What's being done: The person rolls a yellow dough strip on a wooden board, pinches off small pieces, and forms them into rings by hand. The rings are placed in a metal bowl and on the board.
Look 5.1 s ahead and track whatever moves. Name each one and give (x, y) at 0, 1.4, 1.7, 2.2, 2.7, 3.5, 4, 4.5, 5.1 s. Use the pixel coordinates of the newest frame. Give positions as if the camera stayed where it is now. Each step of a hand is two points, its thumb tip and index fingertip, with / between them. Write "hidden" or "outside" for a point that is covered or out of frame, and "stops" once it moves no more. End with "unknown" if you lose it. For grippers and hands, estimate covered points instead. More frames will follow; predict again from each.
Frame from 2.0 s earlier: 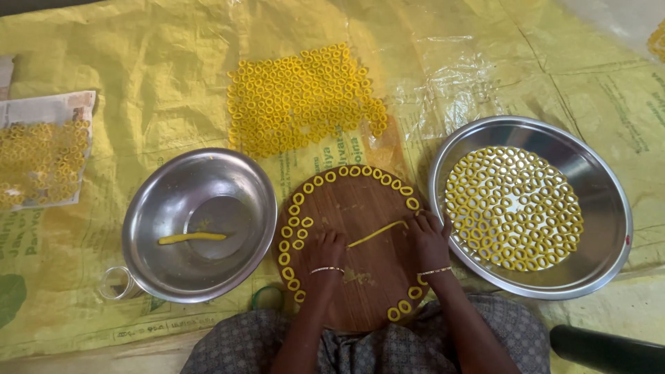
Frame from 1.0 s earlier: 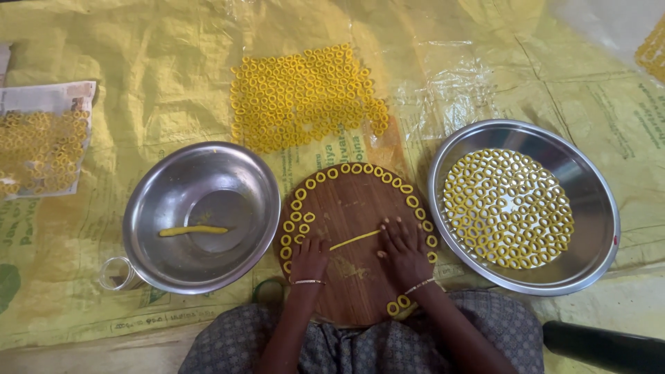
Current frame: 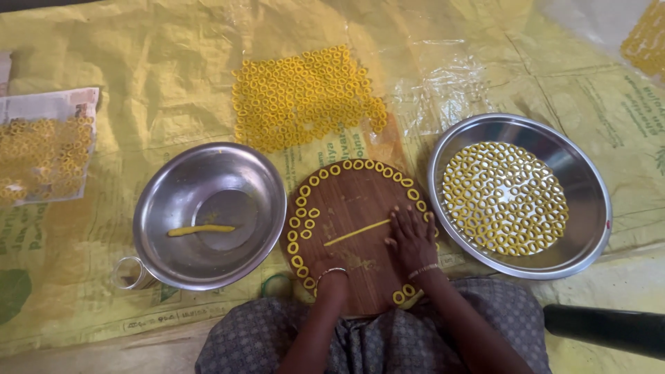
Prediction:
thin yellow dough strip: (362, 231) (369, 221) (374, 233) (375, 226) (369, 225) (375, 221) (376, 222) (376, 223) (382, 221)
left hand: (341, 272)/(339, 270) (338, 273)/(336, 270) (338, 274)/(336, 272) (333, 275)/(332, 273) (320, 245)/(320, 237) (350, 226)/(347, 228) (346, 219)/(345, 227) (347, 222)/(348, 224) (354, 225)/(350, 227)
right hand: (387, 240)/(394, 212) (403, 227)/(408, 203) (409, 242)/(416, 217) (415, 227)/(415, 213) (413, 215)/(413, 203) (360, 241)/(359, 231) (364, 236)/(358, 231) (366, 230)/(364, 227) (364, 229)/(362, 225)

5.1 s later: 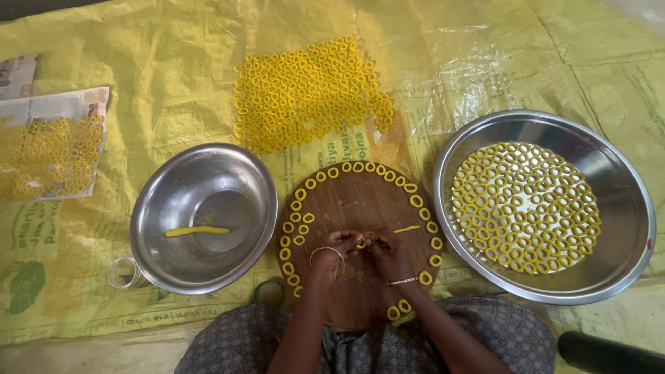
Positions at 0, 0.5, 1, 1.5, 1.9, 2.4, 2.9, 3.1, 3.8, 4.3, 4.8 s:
small yellow dough ring: hidden hidden hidden (352, 245) (342, 253) (337, 250) (339, 250) (344, 250) (359, 241) stops
left hand: (360, 235)/(358, 236) (359, 240)/(359, 238) (359, 241)/(357, 240) (351, 241)/(352, 238) (340, 246)/(340, 246) (335, 244)/(336, 242) (338, 248)/(338, 241) (343, 245)/(342, 243) (359, 240)/(352, 232) (359, 238)/(353, 232) (356, 238)/(356, 235)

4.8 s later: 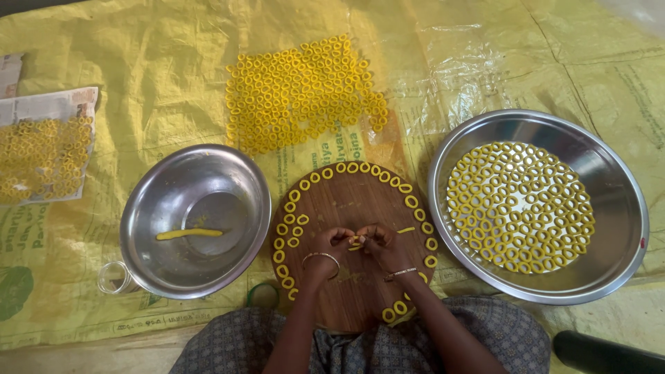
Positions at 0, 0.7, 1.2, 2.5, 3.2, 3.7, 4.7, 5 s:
thin yellow dough strip: (387, 235) (388, 234) (388, 235) (385, 236) (380, 239) (380, 238) (362, 223) (363, 220)
small yellow dough ring: (355, 240) (359, 244) (359, 237) (358, 234) (313, 207) (310, 206) stops
left hand: (352, 239)/(352, 235) (354, 238)/(353, 236) (351, 238)/(351, 229) (351, 233)/(350, 226) (309, 204)/(310, 201) (304, 213)/(305, 205) (348, 222)/(355, 215) (356, 217)/(355, 203)
right hand: (362, 239)/(360, 235) (364, 237)/(359, 234) (370, 232)/(360, 232) (368, 233)/(363, 234) (380, 226)/(373, 223) (382, 221)/(375, 221) (383, 219)/(380, 208) (392, 215)/(384, 213)

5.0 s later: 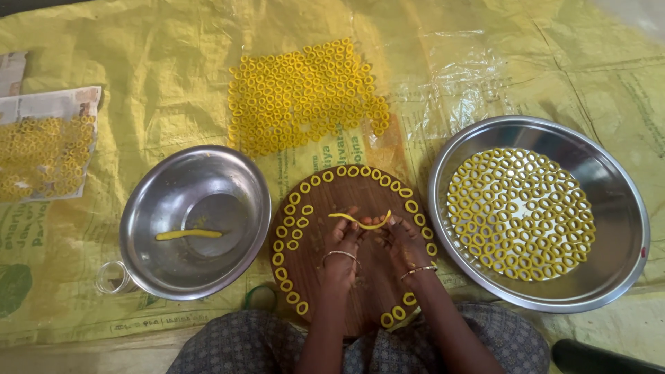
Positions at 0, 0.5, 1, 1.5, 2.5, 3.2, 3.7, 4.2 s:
thin yellow dough strip: (364, 225) (371, 228) (375, 218) (375, 227) (378, 239) (383, 251) (381, 248) (387, 249)
small yellow dough ring: hidden hidden hidden (368, 232) (372, 237) (357, 241) (363, 241) (345, 254)
left hand: (356, 222)/(356, 209) (361, 215)/(358, 212) (363, 219)/(365, 213) (366, 221)/(366, 219) (361, 241)/(366, 227) (357, 236)/(352, 234) (358, 236)/(358, 236) (335, 255)/(339, 249)
right hand: (393, 221)/(385, 219) (387, 225)/(383, 219) (379, 229)/(377, 222) (375, 232)/(374, 225) (372, 246)/(373, 234) (381, 230)/(375, 233) (370, 238)/(367, 235) (378, 232)/(373, 229)

